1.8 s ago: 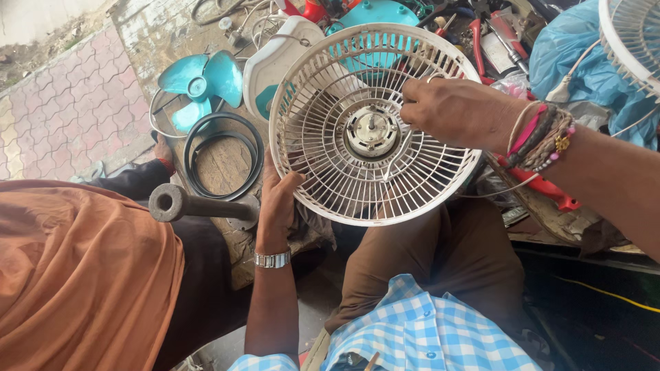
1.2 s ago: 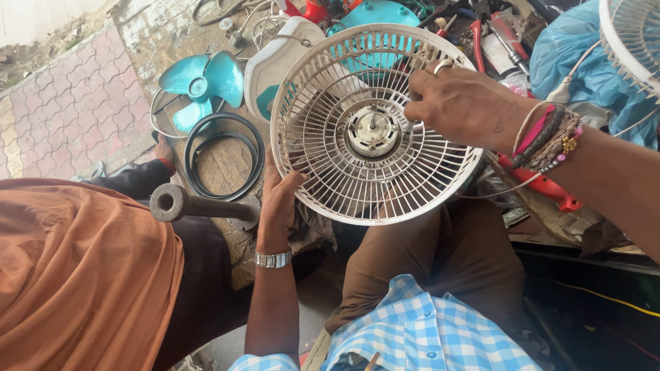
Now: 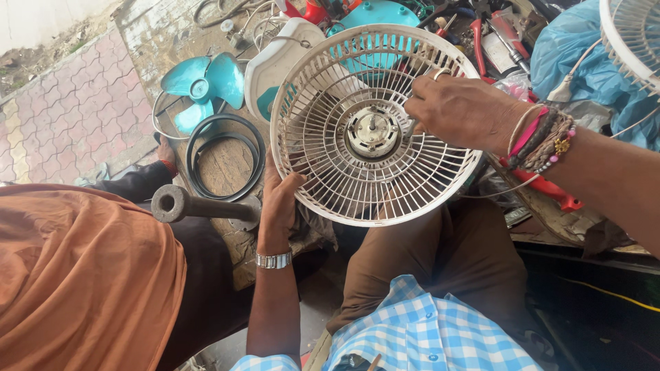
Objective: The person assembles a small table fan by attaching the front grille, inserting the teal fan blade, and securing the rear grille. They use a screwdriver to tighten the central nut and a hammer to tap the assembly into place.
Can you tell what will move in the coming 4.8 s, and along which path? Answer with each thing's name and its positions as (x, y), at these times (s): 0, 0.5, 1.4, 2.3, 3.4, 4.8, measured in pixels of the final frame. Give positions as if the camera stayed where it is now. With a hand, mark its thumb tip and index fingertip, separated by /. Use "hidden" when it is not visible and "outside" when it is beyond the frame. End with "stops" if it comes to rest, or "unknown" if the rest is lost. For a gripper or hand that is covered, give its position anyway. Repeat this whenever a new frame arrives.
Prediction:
metal socket wrench: (410, 126) (422, 128) (405, 129) (409, 131) (406, 125) (355, 99)
right hand: (414, 130)/(421, 110) (429, 119)/(410, 111) (412, 132)/(422, 113) (421, 123)/(430, 116) (408, 127)/(425, 121) (384, 88)/(384, 80)

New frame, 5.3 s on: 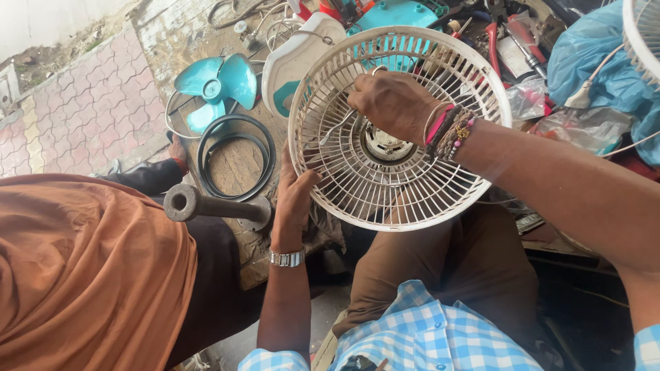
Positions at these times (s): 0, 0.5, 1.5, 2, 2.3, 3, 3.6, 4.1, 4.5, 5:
metal socket wrench: (341, 124) (357, 126) (358, 121) (367, 131) (356, 136) (352, 140) (359, 120) (355, 121) (361, 138) (338, 89)
right hand: (368, 96)/(366, 100) (362, 104)/(361, 106) (359, 97)/(357, 94) (362, 98)/(359, 99) (363, 102)/(357, 99) (359, 122)/(356, 109) (363, 105)/(358, 99) (356, 100)/(344, 98) (350, 118)/(357, 92) (360, 105)/(347, 96)

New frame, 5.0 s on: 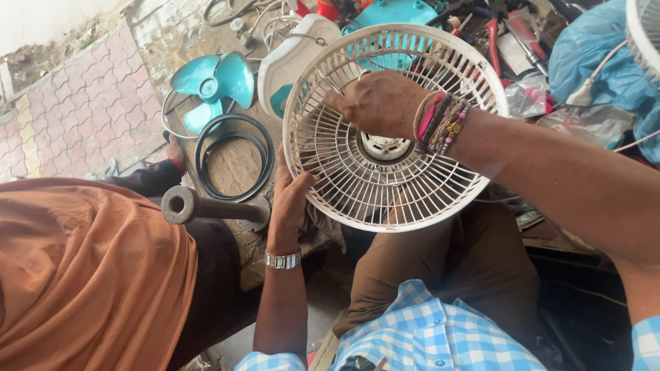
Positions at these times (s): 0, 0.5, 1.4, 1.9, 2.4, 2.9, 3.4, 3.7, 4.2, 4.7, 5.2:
metal socket wrench: (334, 89) (345, 116) (341, 133) (352, 117) (331, 101) (369, 133) (323, 93) (349, 119) (334, 105) (329, 101) (324, 96)
right hand: (356, 105)/(343, 96) (345, 106)/(351, 101) (350, 123)/(365, 123) (366, 108)/(357, 105) (350, 108)/(336, 88) (356, 108)/(363, 104) (349, 117)/(331, 100) (354, 113)/(360, 114) (340, 116)/(338, 103) (363, 114)/(356, 104) (343, 113)/(337, 76)

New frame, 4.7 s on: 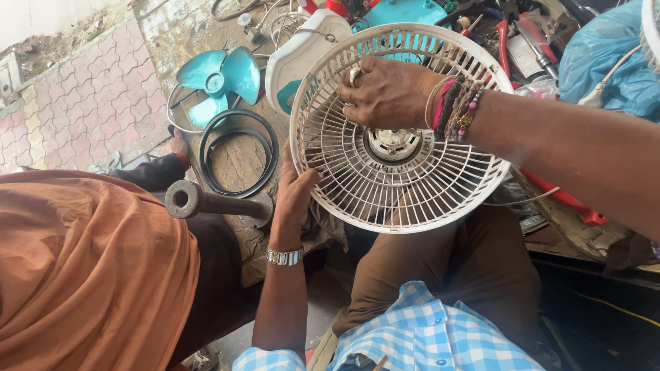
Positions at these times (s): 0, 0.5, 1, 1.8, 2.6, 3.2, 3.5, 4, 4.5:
metal socket wrench: (335, 96) (330, 91) hidden hidden (386, 158) (388, 158) (385, 164) (359, 141) (388, 163)
right hand: (370, 110)/(363, 100) (350, 109)/(344, 71) (363, 117)/(367, 112) (364, 109)/(371, 114) (391, 146)/(393, 145) (396, 145)/(399, 141) (391, 150)/(384, 143) (386, 152)/(392, 136) (394, 147)/(393, 141)

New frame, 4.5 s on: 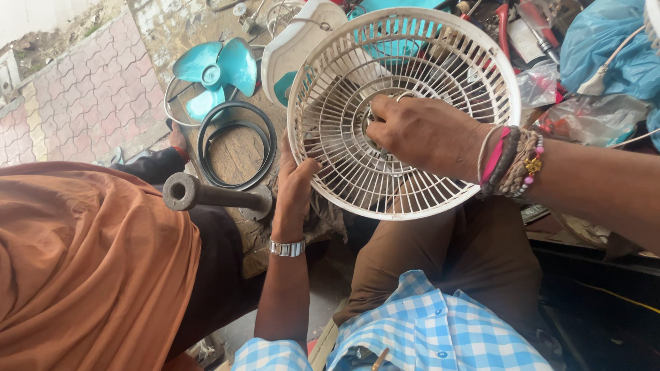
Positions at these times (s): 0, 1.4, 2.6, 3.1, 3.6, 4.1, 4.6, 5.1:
metal socket wrench: (384, 153) hidden (361, 151) (355, 151) (396, 172) (408, 162) (390, 155) (389, 154)
right hand: (389, 136)/(388, 130) (381, 143)/(386, 139) (399, 151)/(399, 150) (399, 140)/(395, 137) (401, 192)/(409, 157) (425, 168)/(416, 152) (400, 137)/(393, 137) (400, 136)/(390, 132)

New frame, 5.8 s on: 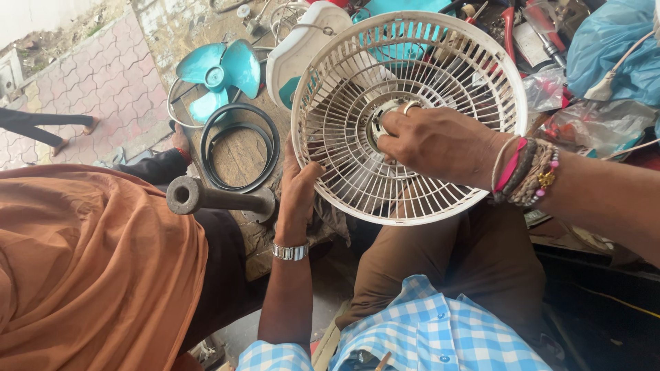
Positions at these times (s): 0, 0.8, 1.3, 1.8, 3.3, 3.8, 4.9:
metal socket wrench: (391, 159) (391, 160) (392, 161) (393, 161) (395, 175) (392, 167) (388, 160)
right hand: (398, 145)/(397, 141) (400, 143)/(394, 140) (401, 138)/(399, 136) (403, 151)/(395, 146) (406, 148)/(393, 142) (396, 162)/(395, 136) (404, 152)/(377, 154)

